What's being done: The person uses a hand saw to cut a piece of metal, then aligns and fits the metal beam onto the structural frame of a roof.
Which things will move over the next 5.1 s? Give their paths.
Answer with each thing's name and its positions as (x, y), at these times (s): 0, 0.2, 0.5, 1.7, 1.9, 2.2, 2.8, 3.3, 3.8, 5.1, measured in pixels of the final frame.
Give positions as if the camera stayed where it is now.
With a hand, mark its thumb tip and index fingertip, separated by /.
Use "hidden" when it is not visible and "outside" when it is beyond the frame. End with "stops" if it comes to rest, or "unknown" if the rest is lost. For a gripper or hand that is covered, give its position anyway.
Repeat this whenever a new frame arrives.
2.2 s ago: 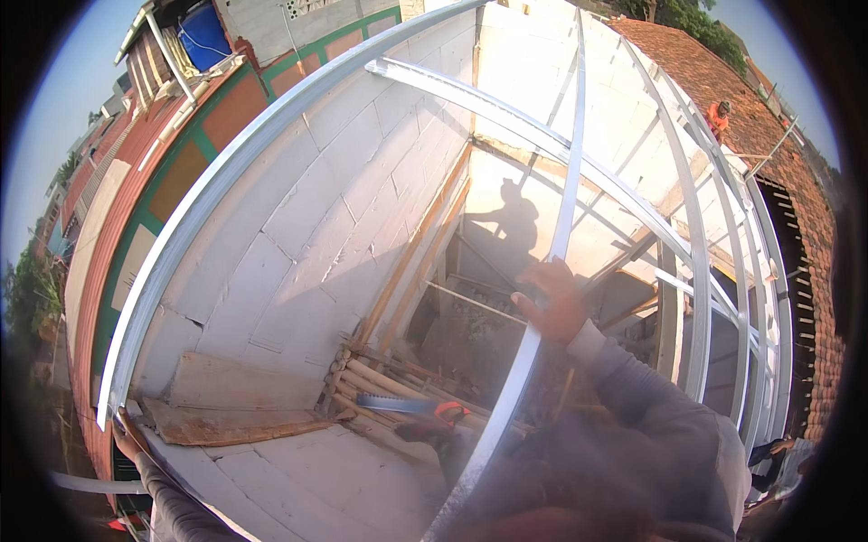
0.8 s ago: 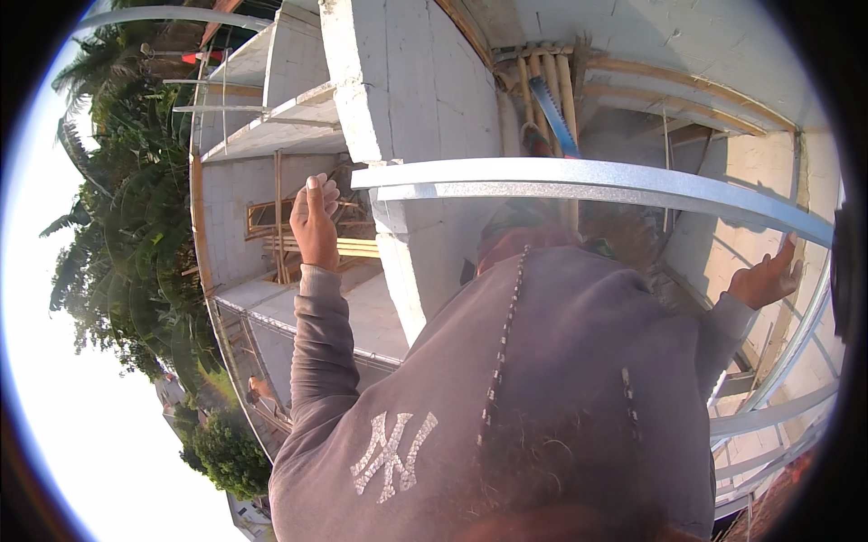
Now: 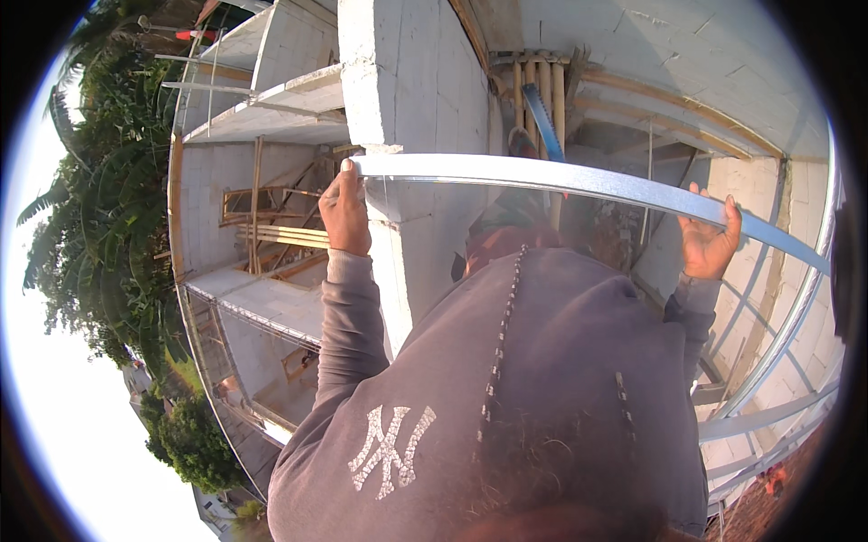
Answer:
long silver metal beam: (597, 183) (596, 180) (597, 177) (604, 160) (605, 158) (608, 156) (615, 159) (609, 156) (611, 155) (689, 199)
left hand: (347, 163)/(366, 180) (345, 163)/(366, 156) (345, 159)/(364, 149) (326, 155)/(345, 143) (325, 151)/(340, 140) (329, 149)/(344, 136) (324, 150)/(338, 135) (323, 153)/(340, 139) (324, 153)/(342, 140) (308, 152)/(339, 137)
right hand: (730, 199)/(718, 191) (730, 198)/(720, 190) (731, 195)/(722, 187) (725, 185)/(714, 174) (690, 184)/(723, 170) (709, 180)/(718, 165) (729, 195)/(720, 176) (732, 193)/(721, 173) (734, 194)/(724, 175) (732, 255)/(709, 223)

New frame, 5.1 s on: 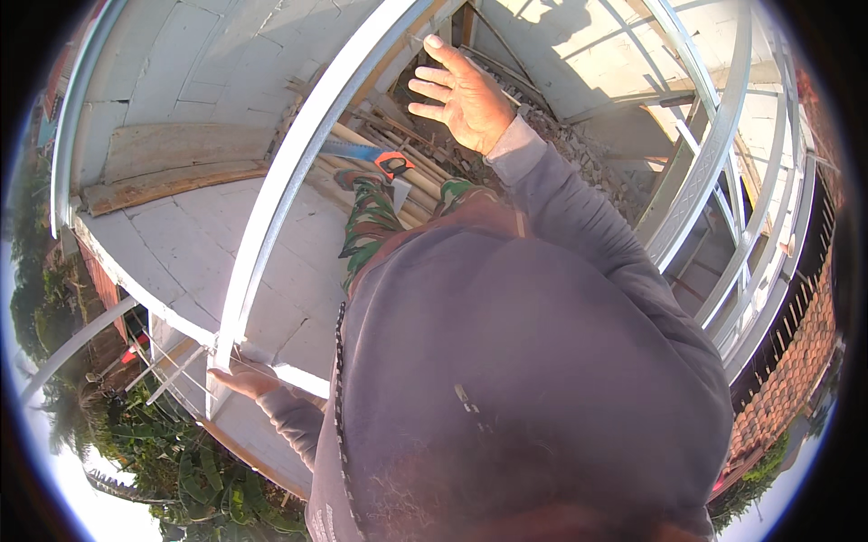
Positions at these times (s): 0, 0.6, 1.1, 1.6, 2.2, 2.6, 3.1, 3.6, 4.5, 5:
hand saw with orange handle: (359, 153) (359, 153) (359, 153) (359, 153) (359, 153) (359, 153) (359, 153) (372, 148) (376, 150) (391, 153)
small white concrete block: (401, 190) (401, 190) (401, 190) (401, 190) (401, 190) (401, 190) (401, 190) (401, 190) (367, 179) (356, 150)
left hand: (209, 370)/(220, 340) (215, 368)/(226, 338) (211, 365)/(217, 354) (325, 289)/(328, 258) (389, 216)/(383, 220) (358, 222)/(356, 228) (356, 216)/(357, 221) (361, 227)/(358, 226) (372, 202)/(353, 191) (356, 166)/(340, 148)
right hand: (435, 46)/(428, 54) (675, 208)/(711, 217) (659, 232)/(692, 233) (661, 242)/(693, 242) (664, 227)/(700, 227) (654, 175)/(688, 177) (486, 125)/(495, 109) (406, 162)/(402, 157) (399, 162)/(398, 154) (420, 172)/(426, 169)

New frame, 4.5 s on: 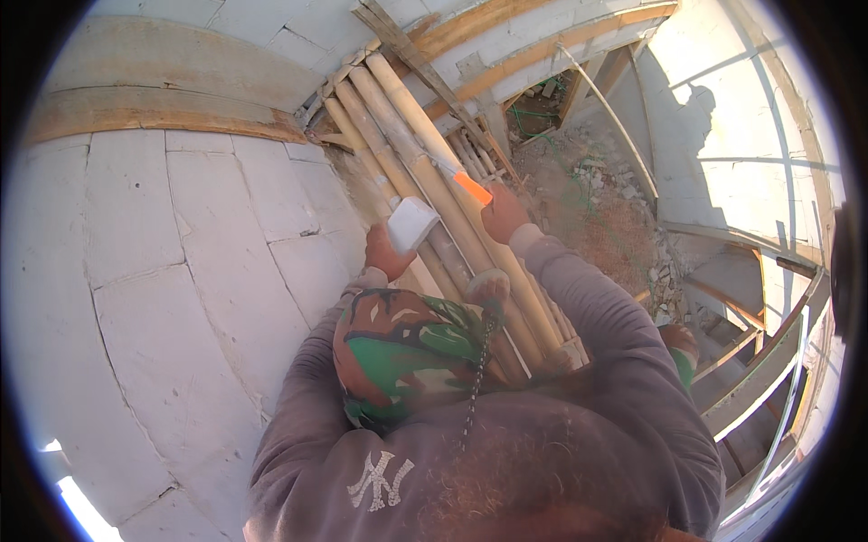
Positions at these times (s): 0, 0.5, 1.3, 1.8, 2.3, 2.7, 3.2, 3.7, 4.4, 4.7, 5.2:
hand saw with orange handle: (452, 172) (477, 198) (477, 210) (471, 209) (473, 200) (469, 206) (463, 197) (456, 185) (460, 186) (450, 170) (447, 165)
small white concrete block: (411, 224) (416, 157) (421, 149) stops
left hand: (410, 251)/(389, 221) (410, 182)/(397, 143) (424, 174)/(401, 137) (422, 176)/(400, 137) (422, 176)/(401, 136) (422, 177)/(398, 136) (421, 176)/(400, 138) stops
right hand: (481, 210)/(484, 195) (517, 263)/(528, 259) (512, 274)/(525, 272) (503, 273)/(517, 269) (511, 260)/(523, 255) (493, 264)/(509, 256) (492, 252)/(508, 244) (489, 241)/(503, 231) (485, 245)/(502, 238) (477, 223)/(491, 218) (475, 218)/(489, 212)

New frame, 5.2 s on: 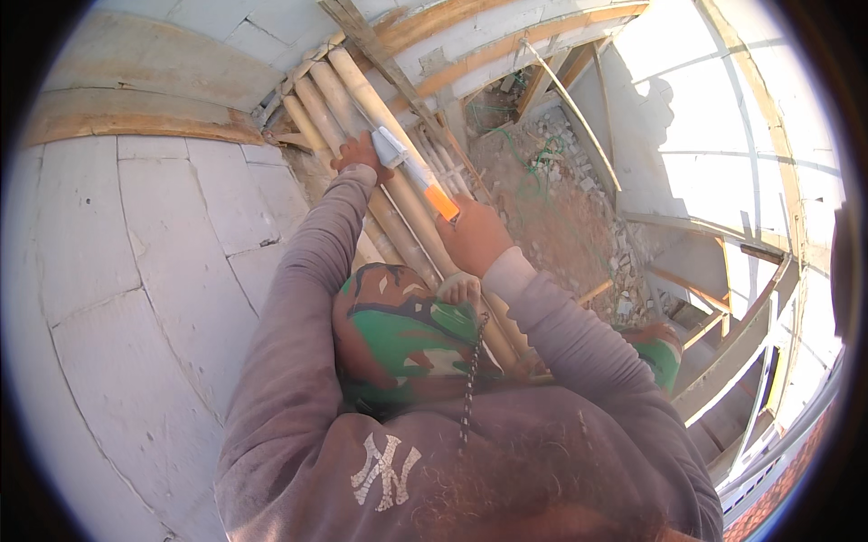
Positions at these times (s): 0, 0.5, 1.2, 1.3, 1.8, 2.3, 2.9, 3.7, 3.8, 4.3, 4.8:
hand saw with orange handle: (412, 165) (416, 169) (441, 207) (424, 182) (422, 177) (441, 206) (441, 218) (419, 170) (422, 184) (418, 183) (411, 176)
left hand: (389, 174)/(367, 138) (389, 172)/(365, 138) (384, 174)/(363, 139) (387, 174)/(366, 138) (389, 174)/(366, 139) (384, 183)/(364, 140) (393, 177)/(389, 136) stops
right hand: (446, 221)/(459, 214) (451, 226)/(463, 222) (472, 259)/(483, 251) (457, 236)/(470, 228) (454, 232)/(466, 222) (470, 263)/(483, 255) (467, 297)/(472, 259) (438, 225)/(442, 190) (441, 236)/(445, 200) (436, 232)/(441, 200) (429, 229)/(438, 198)

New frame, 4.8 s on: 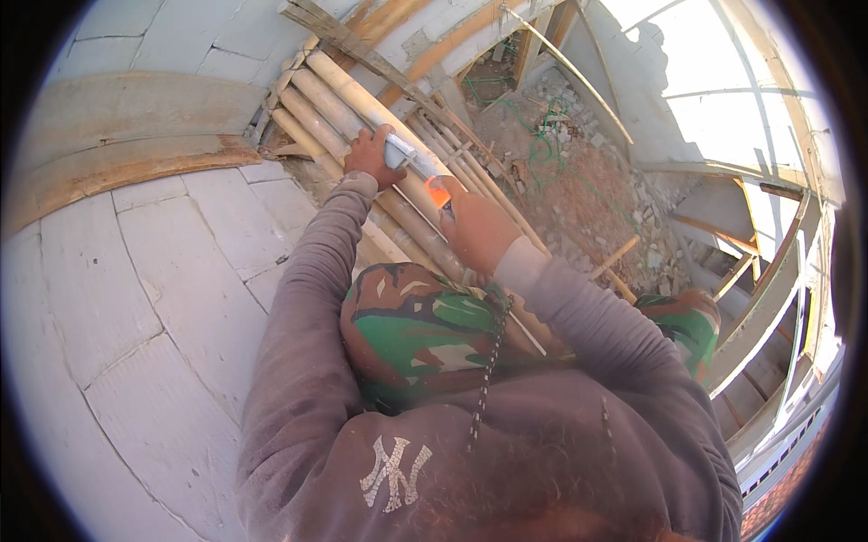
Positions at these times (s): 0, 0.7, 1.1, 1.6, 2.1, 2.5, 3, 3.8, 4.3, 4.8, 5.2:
hand saw with orange handle: (418, 165) (445, 193) (427, 168) (420, 175) (409, 175) (411, 179) (372, 159) (372, 159) (407, 177) (393, 165) (418, 160)
small white concrete block: (396, 152) (395, 153) (400, 153) (394, 167) (377, 187) (384, 194) (392, 226) stops
thin white concrete slice: hidden hidden hidden (404, 151) (380, 163) (388, 170) (389, 168) (498, 149) (443, 169) (428, 185) (398, 185)
left hand: (399, 171)/(391, 129) (399, 171)/(389, 130) (399, 168)/(391, 127) (402, 176)/(385, 141) (395, 186)/(363, 161) (396, 200)/(373, 172) (398, 205)/(353, 196) (438, 164)/(408, 141) (436, 168)/(439, 165) (425, 183)/(427, 175) (395, 184)/(388, 178)
right hand: (446, 218)/(450, 183) (478, 245)/(472, 211) (465, 218)/(458, 188) (469, 257)/(454, 225) (485, 250)/(455, 240) (458, 246)/(449, 223) (405, 183)/(397, 161) (537, 141)/(497, 154) (488, 192)/(483, 193) (469, 214)/(474, 204) (479, 248)/(477, 220)

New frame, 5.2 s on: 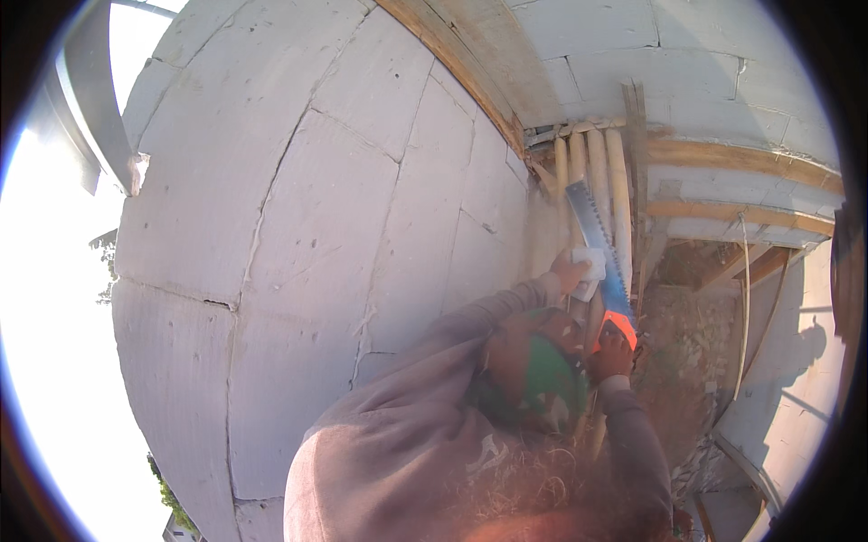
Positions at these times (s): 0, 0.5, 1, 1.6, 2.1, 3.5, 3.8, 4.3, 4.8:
hand saw with orange handle: (606, 264) (604, 271) (644, 249) (603, 288) (600, 306) (610, 319) (614, 327) (612, 322) (609, 287)
left hand: (589, 261)/(587, 253) (572, 252)/(574, 246) (582, 251)/(583, 246) (580, 286)/(571, 249) stops
right hand: (589, 358)/(606, 338) (604, 342)/(618, 334) (642, 332)/(651, 331) (614, 367)/(618, 373) (612, 380)/(619, 382) (619, 381)/(627, 381) (620, 382)/(628, 384) (620, 381)/(627, 382) (628, 352)/(635, 352)

